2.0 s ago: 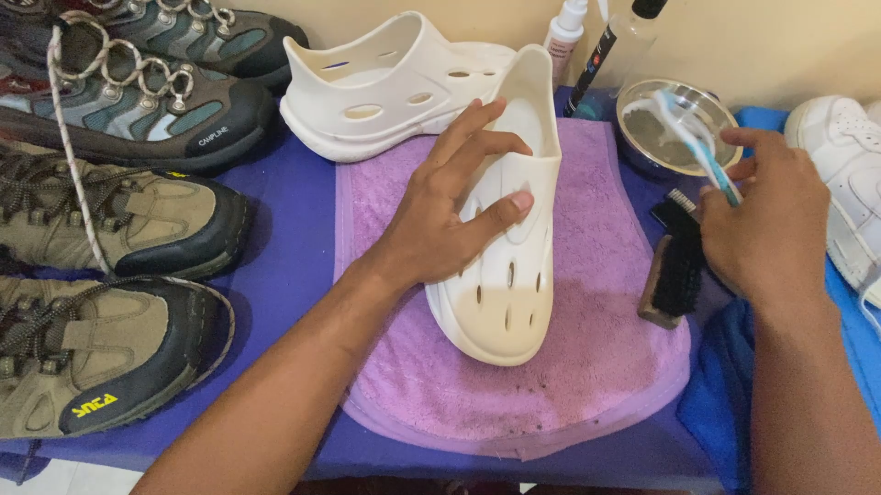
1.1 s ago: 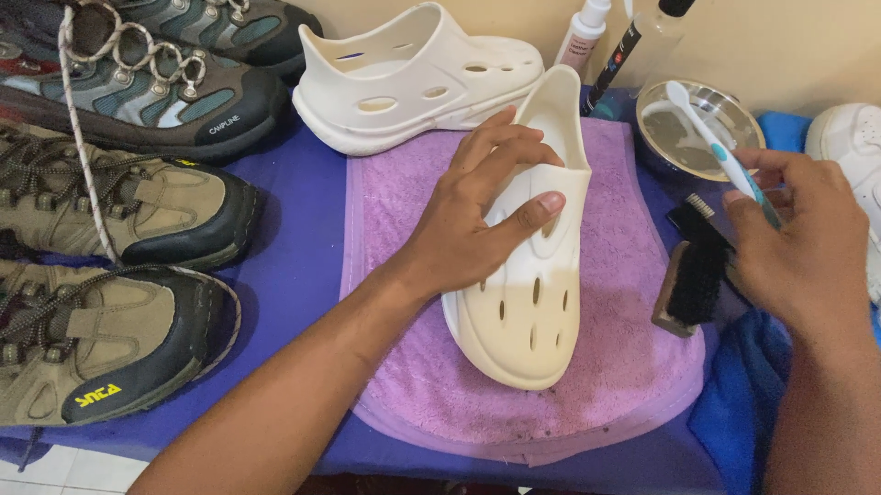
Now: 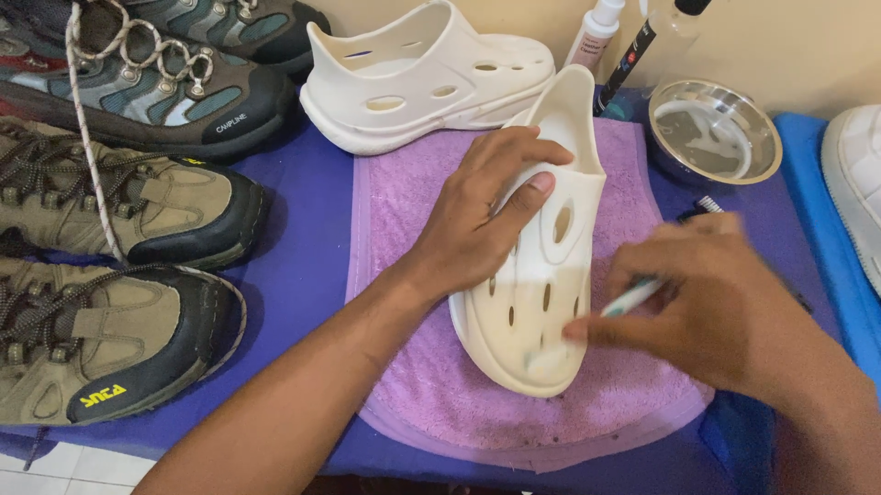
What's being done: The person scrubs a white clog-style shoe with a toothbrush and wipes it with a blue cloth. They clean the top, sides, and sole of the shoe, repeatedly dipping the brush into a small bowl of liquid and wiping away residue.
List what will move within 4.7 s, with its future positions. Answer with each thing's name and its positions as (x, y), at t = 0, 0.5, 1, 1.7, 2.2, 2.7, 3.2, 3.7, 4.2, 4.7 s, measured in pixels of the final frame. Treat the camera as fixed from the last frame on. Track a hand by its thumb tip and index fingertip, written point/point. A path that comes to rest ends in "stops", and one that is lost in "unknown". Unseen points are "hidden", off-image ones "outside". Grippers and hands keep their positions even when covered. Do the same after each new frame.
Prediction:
white and teal toothbrush: (626, 300) (620, 259) (656, 194) (647, 206) (628, 305) (645, 313) (658, 327) (659, 319) (662, 315) (673, 296)
left hand: (544, 180)/(568, 160) (545, 178)/(552, 171) (538, 172)/(553, 157) (528, 171)/(551, 153) (539, 179)/(553, 166) (537, 182)/(551, 167) (554, 203)/(546, 170) (570, 211)/(554, 174) stops
right hand: (571, 346)/(616, 319) (560, 276)/(615, 250) (587, 192)/(695, 177) (569, 209)/(651, 196) (568, 335)/(627, 313) (584, 333)/(635, 323) (610, 348)/(645, 338) (615, 341)/(651, 327) (620, 332)/(653, 324) (633, 305)/(669, 300)

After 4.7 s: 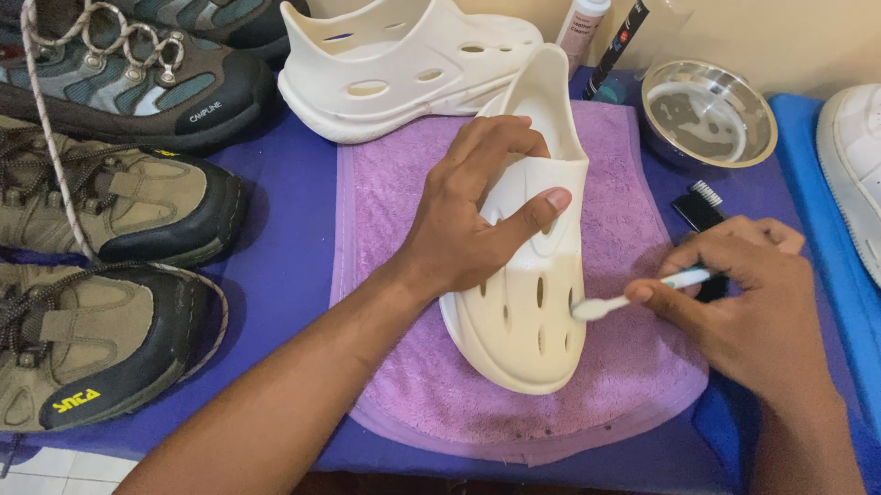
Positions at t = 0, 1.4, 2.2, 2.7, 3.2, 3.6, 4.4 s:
white clog shoe: (524, 234) (526, 234) (523, 235) (525, 231) (527, 234) (540, 241) (540, 242)
white and teal toothbrush: (668, 283) (619, 305) (631, 299) (635, 294) (614, 276) (623, 240) (605, 286)
left hand: (557, 195)/(544, 161) (564, 212)/(518, 157) (561, 214)/(517, 164) (529, 167)/(548, 165) (522, 167)/(516, 151) (545, 178)/(536, 162) (543, 179)/(532, 168)
right hand: (628, 292)/(663, 287) (558, 358)/(615, 305) (553, 341)/(627, 319) (550, 327)/(630, 297) (547, 300)/(596, 273) (547, 264)/(617, 243) (533, 336)/(592, 291)

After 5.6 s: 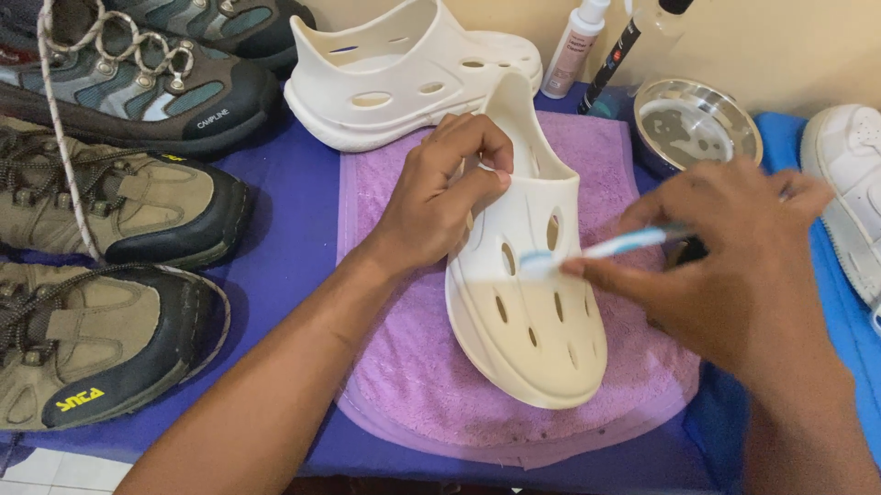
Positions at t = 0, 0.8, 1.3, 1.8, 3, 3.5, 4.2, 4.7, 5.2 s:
white and teal toothbrush: (629, 242) (566, 217) (601, 279) (624, 299) (638, 387) (693, 368) (682, 416) (661, 414) (640, 386)
left hand: (500, 177)/(501, 179) (506, 164)/(503, 173) (502, 169)/(501, 175) (497, 173)/(502, 177) (493, 172)/(489, 184) (531, 188)/(498, 184) (538, 194)/(483, 194) (537, 196)/(483, 192) (518, 203)/(468, 194)
right hand: (562, 275)/(617, 248) (517, 240)/(584, 208) (568, 303)/(625, 284) (569, 317)/(622, 309) (587, 407)/(651, 377) (636, 396)/(684, 361) (586, 414)/(646, 392) (595, 412)/(653, 396) (596, 391)/(640, 374)

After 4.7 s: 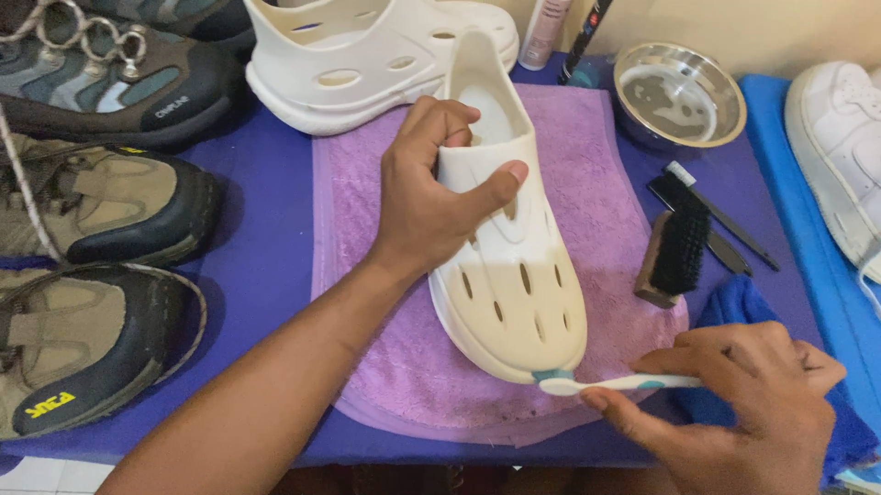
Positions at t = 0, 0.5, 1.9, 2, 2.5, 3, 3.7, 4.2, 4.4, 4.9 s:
white and teal toothbrush: (643, 382) (617, 353) (621, 227) (625, 232) (698, 231) stops
blue cloth: (754, 351) (754, 351) (754, 351) (754, 351) (747, 357) (647, 270) (528, 260) (572, 372) (655, 400) (739, 217)
left hand: (516, 167)/(460, 166) (495, 175)/(443, 169) (516, 169)/(458, 154) (519, 165)/(472, 147) (495, 145)/(480, 142) (490, 141)/(489, 154) (503, 144)/(500, 150) (503, 145)/(499, 158) (498, 135)/(497, 148) (502, 139)/(500, 148)
right hand: (585, 386)/(642, 367) (585, 364)/(628, 345) (594, 226)/(601, 204) (654, 218)/(659, 193) (731, 378)/(775, 349) (666, 310)/(691, 250) (483, 309)/(464, 309) (655, 439)/(589, 442) outside/(748, 267) (771, 219)/(864, 249)

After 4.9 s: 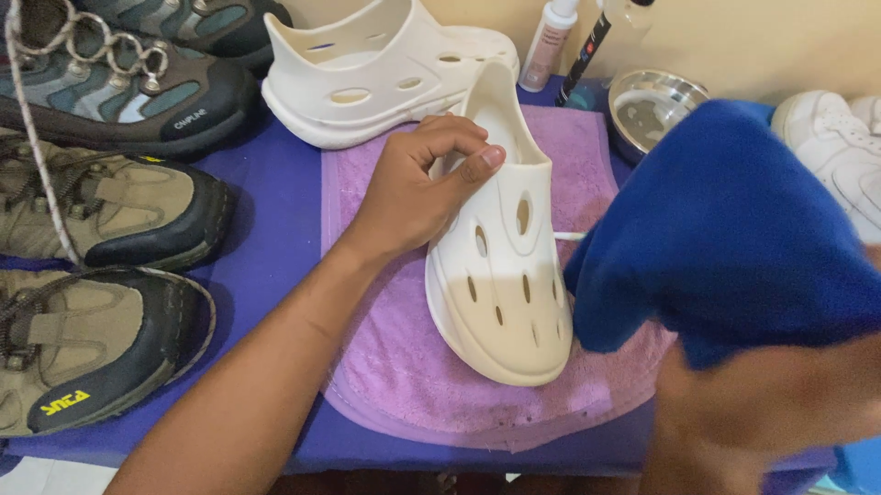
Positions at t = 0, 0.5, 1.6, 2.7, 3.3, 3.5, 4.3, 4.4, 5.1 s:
white clog shoe: (500, 230) (491, 231) (498, 230) (478, 246) (475, 238) (476, 238) (489, 223) (488, 223) (491, 213)
white and teal toothbrush: (567, 237) (567, 237) (567, 237) (606, 220) (606, 218) (606, 218) (691, 158) (688, 158) (672, 181)
blue cloth: (716, 234) (559, 231) (783, 404) (805, 372) stops
wooden shoe brush with black bristles: (660, 273) (660, 273) (660, 273) (660, 273) (682, 251) (673, 243) (674, 257) stops
left hand: (500, 157)/(498, 165) (501, 153)/(497, 166) (464, 173)/(479, 166) (438, 187)/(424, 194) (439, 187)/(423, 194) (442, 188)/(424, 195) (478, 181)/(457, 191) (478, 178)/(457, 191) (493, 161)/(473, 167)
right hand: (746, 236)/(827, 265) (531, 284)/(564, 203) (853, 347)/(833, 325) (653, 226)/(636, 202) (682, 290)/(688, 220) (647, 249)/(651, 196) (700, 171)/(713, 158) (696, 168)/(708, 157) (693, 197)/(694, 177)

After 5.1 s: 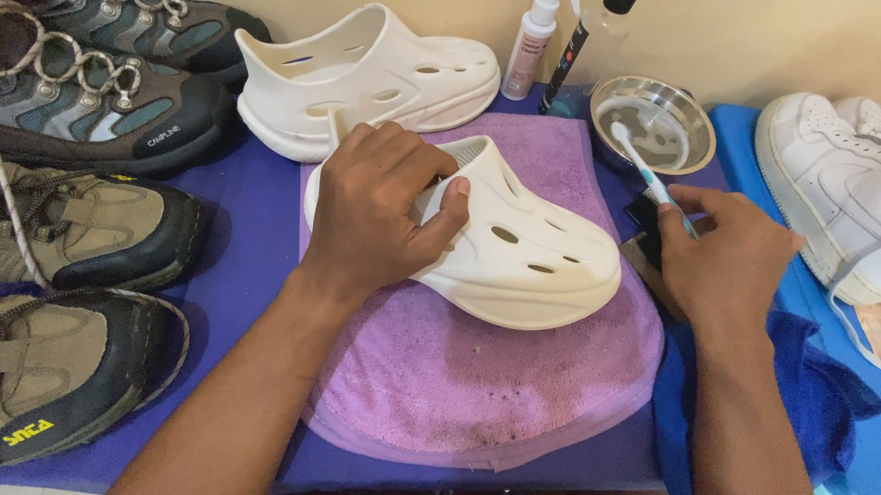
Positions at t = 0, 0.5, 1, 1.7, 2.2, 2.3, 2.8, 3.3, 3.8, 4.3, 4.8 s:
white clog shoe: (465, 228) (463, 221) (460, 223) (456, 224) (456, 228) (457, 226) (460, 227) (459, 229) (461, 228) (454, 244) (452, 237)
white and teal toothbrush: (657, 188) (671, 161) (613, 270) (658, 245) (634, 249) (654, 243) (665, 242) (644, 212) (640, 217) (610, 287) (561, 264)
left hand: (465, 175)/(446, 181) (463, 173)/(446, 181) (461, 164)/(458, 156) (458, 166)/(468, 142) (459, 166)/(466, 152) (456, 165)/(458, 162) (458, 167)/(455, 173) (465, 181)/(498, 143) (467, 181)/(501, 152) (463, 209)/(401, 95) (473, 178)/(380, 85)
right hand: (678, 203)/(679, 184) (691, 191)/(687, 163) (572, 268)/(626, 253) (607, 241)/(664, 238) (585, 248)/(633, 240) (598, 244)/(650, 241) (605, 241)/(657, 236) (591, 207)/(642, 213) (592, 211)/(638, 216) (564, 289)/(615, 276) (496, 275)/(577, 256)

